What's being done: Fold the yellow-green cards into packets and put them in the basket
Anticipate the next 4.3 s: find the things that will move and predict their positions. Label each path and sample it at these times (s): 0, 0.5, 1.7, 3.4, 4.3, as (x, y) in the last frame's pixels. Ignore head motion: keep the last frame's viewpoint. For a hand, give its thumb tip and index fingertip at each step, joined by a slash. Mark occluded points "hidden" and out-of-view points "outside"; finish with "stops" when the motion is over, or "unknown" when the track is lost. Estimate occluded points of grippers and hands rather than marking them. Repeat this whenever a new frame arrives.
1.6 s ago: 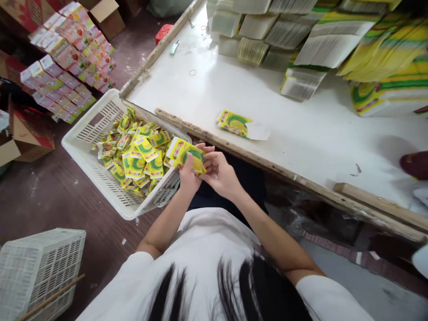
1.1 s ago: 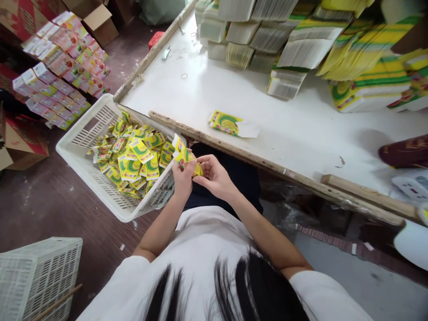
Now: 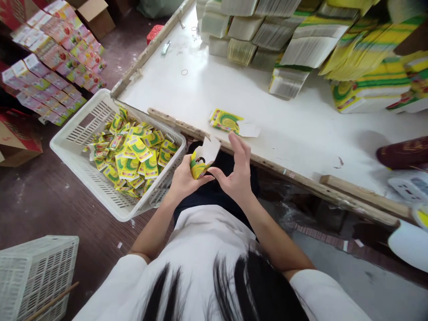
yellow-green card: (229, 122) (229, 122) (229, 122) (229, 123) (187, 161)
left hand: (214, 177)/(201, 159) (215, 178)/(204, 151) (209, 176)/(200, 156) (172, 158)/(156, 143) (182, 160)/(198, 152)
right hand: (209, 168)/(216, 141) (206, 168)/(199, 153) (207, 170)/(192, 159) (236, 134)/(237, 124) (192, 182)/(201, 169)

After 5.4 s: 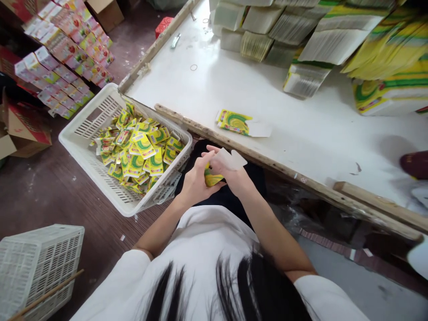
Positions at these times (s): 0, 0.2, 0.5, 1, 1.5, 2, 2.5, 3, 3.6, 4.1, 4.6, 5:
yellow-green card: (215, 172) (214, 174) (211, 172) (212, 166) (213, 170) (214, 169) (212, 169) (213, 169) (214, 169) (214, 169) (216, 168) (211, 162)
left hand: (222, 182)/(215, 157) (220, 182)/(215, 164) (217, 179)/(204, 155) (210, 177)/(215, 158) (211, 180)/(217, 160) (215, 179)/(211, 158) (214, 178)/(212, 162) (214, 179)/(213, 163) (215, 179)/(214, 163) (216, 177)/(214, 162) (218, 177)/(208, 154) (201, 160)/(200, 156)
right hand: (211, 163)/(207, 149) (215, 170)/(211, 147) (209, 176)/(197, 169) (211, 176)/(203, 169) (211, 179)/(206, 169) (212, 178)/(211, 165) (213, 176)/(212, 172) (214, 175)/(214, 173) (214, 176)/(214, 172) (213, 177)/(211, 172) (215, 174)/(216, 170) (216, 173)/(216, 165)

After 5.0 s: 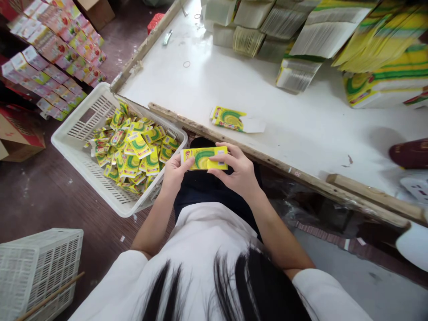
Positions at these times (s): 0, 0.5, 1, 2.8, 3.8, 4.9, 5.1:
yellow-green card: (231, 119) (231, 119) (231, 119) (230, 115) (186, 157) (202, 166) (202, 167)
right hand: (210, 170)/(210, 162) (210, 171)/(215, 148) (217, 161)/(219, 134) (232, 127)/(240, 115) (203, 159)/(204, 160) (200, 157)/(201, 145) (200, 164)/(202, 140)

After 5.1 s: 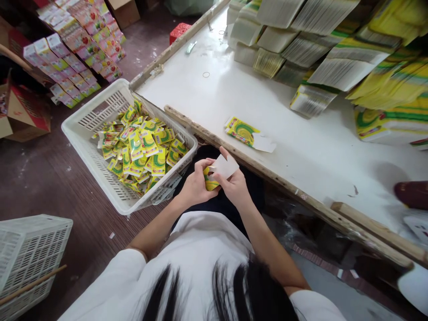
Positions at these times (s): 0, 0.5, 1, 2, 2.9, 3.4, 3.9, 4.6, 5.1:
left hand: (218, 187)/(211, 165) (214, 182)/(208, 163) (213, 186)/(211, 168) (212, 185)/(210, 168) (213, 183)/(212, 166) (213, 184)/(212, 166) (211, 187)/(213, 169) (203, 167)/(196, 159) (205, 169)/(200, 162)
right hand: (212, 173)/(216, 149) (218, 172)/(210, 157) (214, 186)/(205, 179) (214, 179)/(209, 173) (215, 180)/(213, 164) (214, 180)/(212, 167) (218, 186)/(217, 182) (215, 178)/(216, 172) (214, 179)/(226, 162)

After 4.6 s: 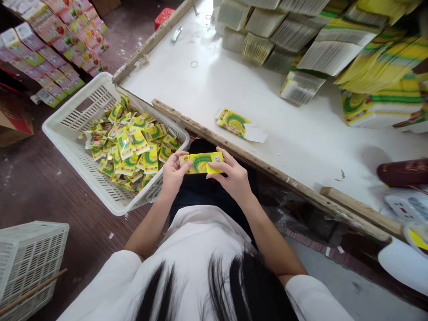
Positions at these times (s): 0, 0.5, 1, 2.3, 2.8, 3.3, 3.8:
yellow-green card: (236, 124) (236, 124) (236, 124) (235, 120) (186, 156) (187, 161) (204, 153)
left hand: (195, 162)/(187, 154) (197, 164)/(191, 157) (194, 164)/(190, 157) (149, 149)/(130, 138) (181, 153)/(191, 144) unknown
right hand: (208, 172)/(208, 167) (207, 173)/(217, 156) (211, 169)/(216, 144) (236, 131)/(244, 127) (190, 173)/(200, 170) (192, 178)/(198, 166) (217, 155)/(213, 161)

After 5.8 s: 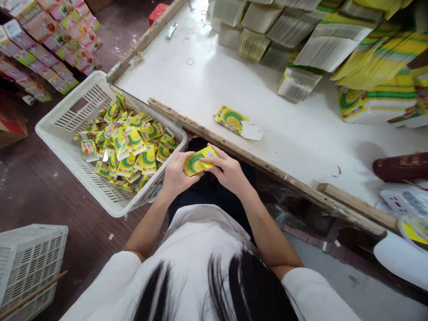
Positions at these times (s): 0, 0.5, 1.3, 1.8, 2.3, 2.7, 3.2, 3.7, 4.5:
yellow-green card: (233, 120) (233, 120) (233, 120) (230, 119) (184, 148) (184, 146) (191, 150) (200, 159) (211, 167)
left hand: (202, 173)/(195, 155) (205, 172)/(198, 154) (179, 152)/(167, 138) (205, 172)/(201, 177) (187, 147)/(197, 145) (181, 146)/(188, 147) (175, 146)/(177, 147) (213, 175)/(202, 157) (211, 178)/(209, 153)
right hand: (206, 167)/(198, 160) (208, 171)/(204, 158) (230, 143)/(230, 135) (233, 131)/(237, 125) (197, 162)/(207, 148) (189, 164)/(196, 151) (203, 156)/(200, 155) (206, 163)/(210, 139) (207, 159)/(196, 150)

